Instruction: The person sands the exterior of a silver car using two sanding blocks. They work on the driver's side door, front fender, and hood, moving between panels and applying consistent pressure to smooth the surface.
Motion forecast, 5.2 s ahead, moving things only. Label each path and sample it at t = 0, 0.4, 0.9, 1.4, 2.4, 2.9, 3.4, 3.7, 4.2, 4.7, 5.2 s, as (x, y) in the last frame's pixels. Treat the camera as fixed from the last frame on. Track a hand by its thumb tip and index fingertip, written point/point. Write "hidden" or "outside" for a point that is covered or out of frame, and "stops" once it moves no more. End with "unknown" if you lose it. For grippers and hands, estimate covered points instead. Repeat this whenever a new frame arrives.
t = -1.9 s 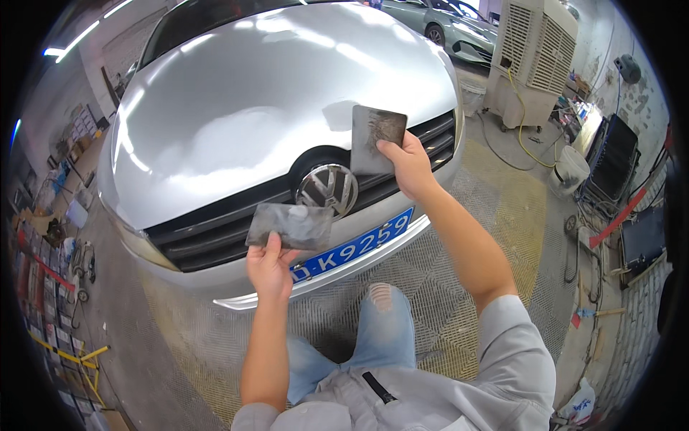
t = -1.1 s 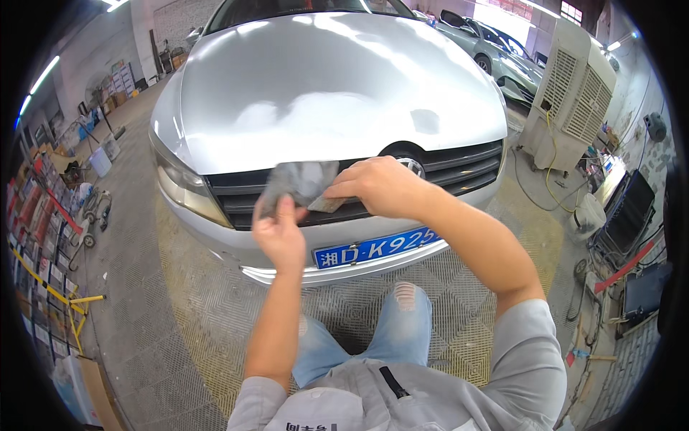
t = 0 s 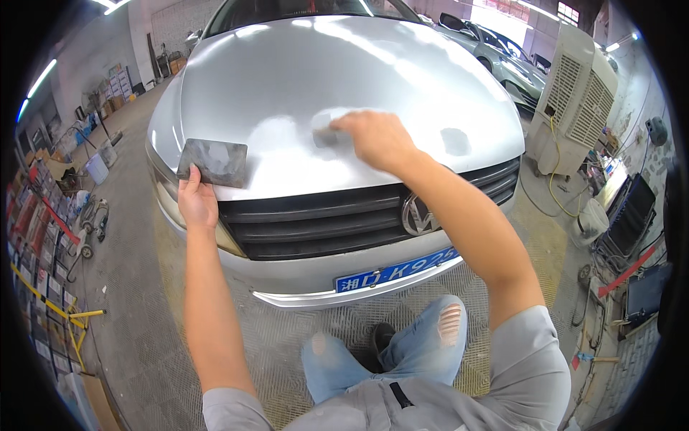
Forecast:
dark putty-smeared rectangular plate: (213, 163) (214, 163) (214, 164) (216, 164) (213, 164) (308, 190) (241, 166) (240, 172) (236, 171) (302, 187) (239, 162)
gray-brown rectangular scraper: (339, 131) (347, 147) (352, 127) (335, 106) (344, 127) (364, 133) (344, 99) (326, 99) (330, 134) (363, 117) (351, 97)
left hand: (190, 167)/(194, 157) (192, 167)/(196, 157) (193, 167)/(196, 158) (194, 165)/(196, 155) (192, 168)/(195, 158) (280, 185)/(286, 176) (219, 169)/(222, 159) (217, 175)/(220, 164) (213, 174)/(217, 162) (273, 182)/(278, 175) (215, 169)/(217, 159)
right hand: (360, 134)/(336, 127) (356, 156)/(336, 148) (360, 135)/(342, 126) (357, 116)/(336, 108) (353, 138)/(334, 127) (365, 142)/(353, 132) (359, 103)/(344, 100) (344, 103)/(322, 100) (349, 130)/(325, 129) (357, 124)/(349, 114) (366, 101)/(349, 94)

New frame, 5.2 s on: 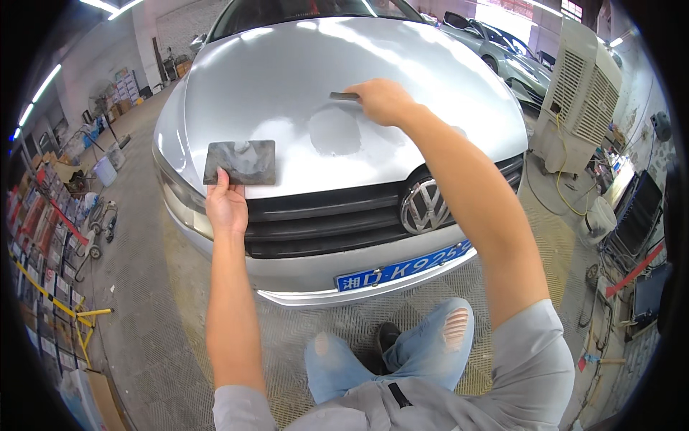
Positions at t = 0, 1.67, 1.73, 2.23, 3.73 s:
dark putty-smeared rectangular plate: (240, 163) (265, 161) (261, 159) (258, 172) (258, 174)
gray-brown rectangular scraper: (349, 97) (384, 143) (383, 127) (365, 152) (399, 166)
left hand: (217, 169)/(219, 160) (275, 182)/(277, 176) (239, 169)/(244, 162) (232, 176)/(237, 163) (233, 175)/(236, 162)
right hand: (364, 101)/(347, 94) (401, 157)/(374, 147) (403, 138)/(379, 126) (385, 154)/(363, 146) (411, 168)/(391, 156)

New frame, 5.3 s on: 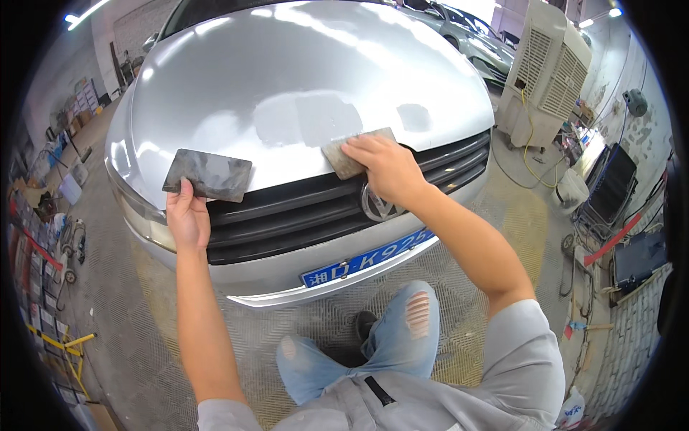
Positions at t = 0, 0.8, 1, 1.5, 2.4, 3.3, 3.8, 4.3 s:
dark putty-smeared rectangular plate: (208, 175) (206, 175) (207, 174) (207, 175) (324, 213) (320, 199) (215, 201) (208, 201)
gray-brown rectangular scraper: (358, 152) (342, 157) (346, 167) (335, 106) (384, 168) (438, 144) (337, 63) (328, 93)
left hand: (182, 180)/(185, 166) (180, 181)/(184, 167) (181, 180)/(185, 166) (181, 179)/(184, 165) (296, 207)/(300, 195) (254, 180)/(262, 161) (188, 200)/(186, 175) (179, 202)/(183, 182)
right hand: (371, 157)/(347, 143) (353, 166)/(329, 150) (357, 173)/(334, 158) (345, 116)/(327, 102) (390, 168)/(377, 163) (441, 125)/(439, 116) (366, 70)/(339, 57) (353, 92)/(330, 86)

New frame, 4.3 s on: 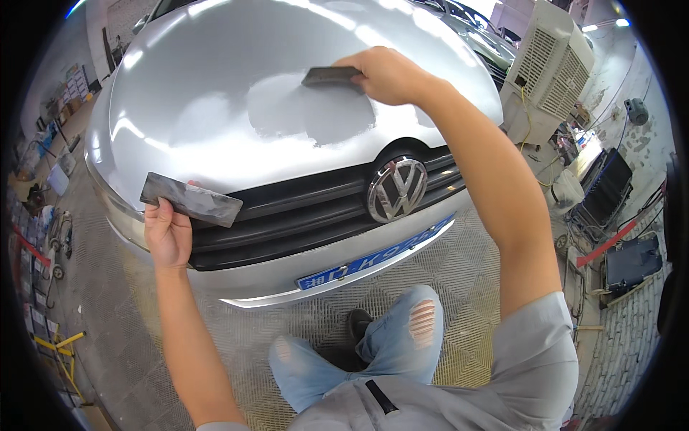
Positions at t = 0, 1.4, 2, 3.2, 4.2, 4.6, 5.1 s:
dark putty-smeared rectangular plate: (192, 199) (192, 167) (190, 165) (181, 161) (257, 224) (116, 180) (149, 179)
gray-brown rectangular scraper: (333, 77) (310, 69) (338, 157) (304, 136) (308, 193) (226, 101) (193, 129)
left hand: (159, 202)/(164, 178) (162, 175)/(169, 162) (161, 173)/(167, 164) (154, 172)/(159, 158) (241, 225)/(244, 211) (103, 203)/(109, 196) (129, 195)/(130, 180)
right hand: (362, 77)/(336, 69) (331, 67)/(307, 64) (368, 154)/(334, 149) (331, 137)/(305, 130) (337, 194)/(300, 190) (261, 114)/(231, 109) (206, 122)/(199, 127)

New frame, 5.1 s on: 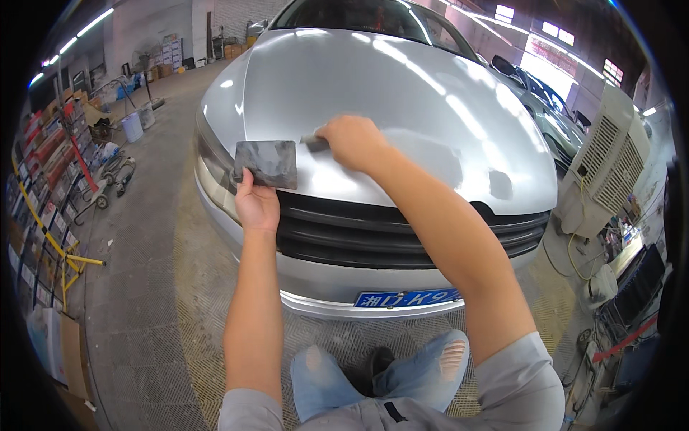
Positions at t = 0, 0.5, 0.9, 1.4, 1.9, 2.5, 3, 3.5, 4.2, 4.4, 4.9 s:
dark putty-smeared rectangular plate: (266, 164) (270, 165) (271, 164) (274, 163) (271, 164) (294, 195) (277, 272) (280, 268) (316, 199) (268, 195) (260, 240)
gray-brown rectangular scraper: (322, 141) (336, 127) (348, 121) (355, 136) (351, 165) (351, 181) (327, 105) (335, 132) (331, 152) (345, 153) (314, 129)
left hand: (244, 168)/(248, 157) (246, 168)/(249, 157) (247, 167)/(250, 157) (248, 167)/(251, 155) (248, 168)/(250, 159) (264, 194)/(270, 183) (254, 270)/(258, 261) (257, 268)/(261, 258) (287, 199)/(294, 190) (247, 201)/(253, 192) (236, 242)/(242, 235)
right hand: (336, 141)/(326, 141) (356, 137)/(340, 133) (370, 134)/(351, 125) (371, 150)/(352, 140) (353, 171)/(336, 158) (362, 185)/(352, 175) (346, 110)/(334, 106) (359, 135)/(335, 128) (340, 165)/(334, 156) (363, 155)/(348, 148) (335, 130)/(318, 129)

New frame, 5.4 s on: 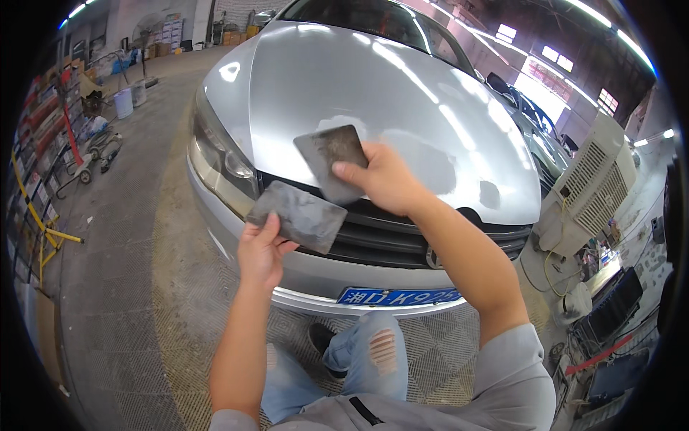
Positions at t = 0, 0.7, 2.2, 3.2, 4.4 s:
dark putty-smeared rectangular plate: (297, 217) (246, 227) (216, 290) (72, 67) hidden
gray-brown rectangular scraper: (333, 163) (336, 110) (312, 277) outside (97, 45)
left hand: (265, 212)/(270, 203) (221, 227)/(228, 219) (200, 291)/(201, 282) (64, 60)/(70, 70) (88, 74)/(95, 78)
right hand: (338, 171)/(329, 161) (358, 116)/(338, 109) (311, 274)/(306, 257) outside (106, 35)/(105, 42)

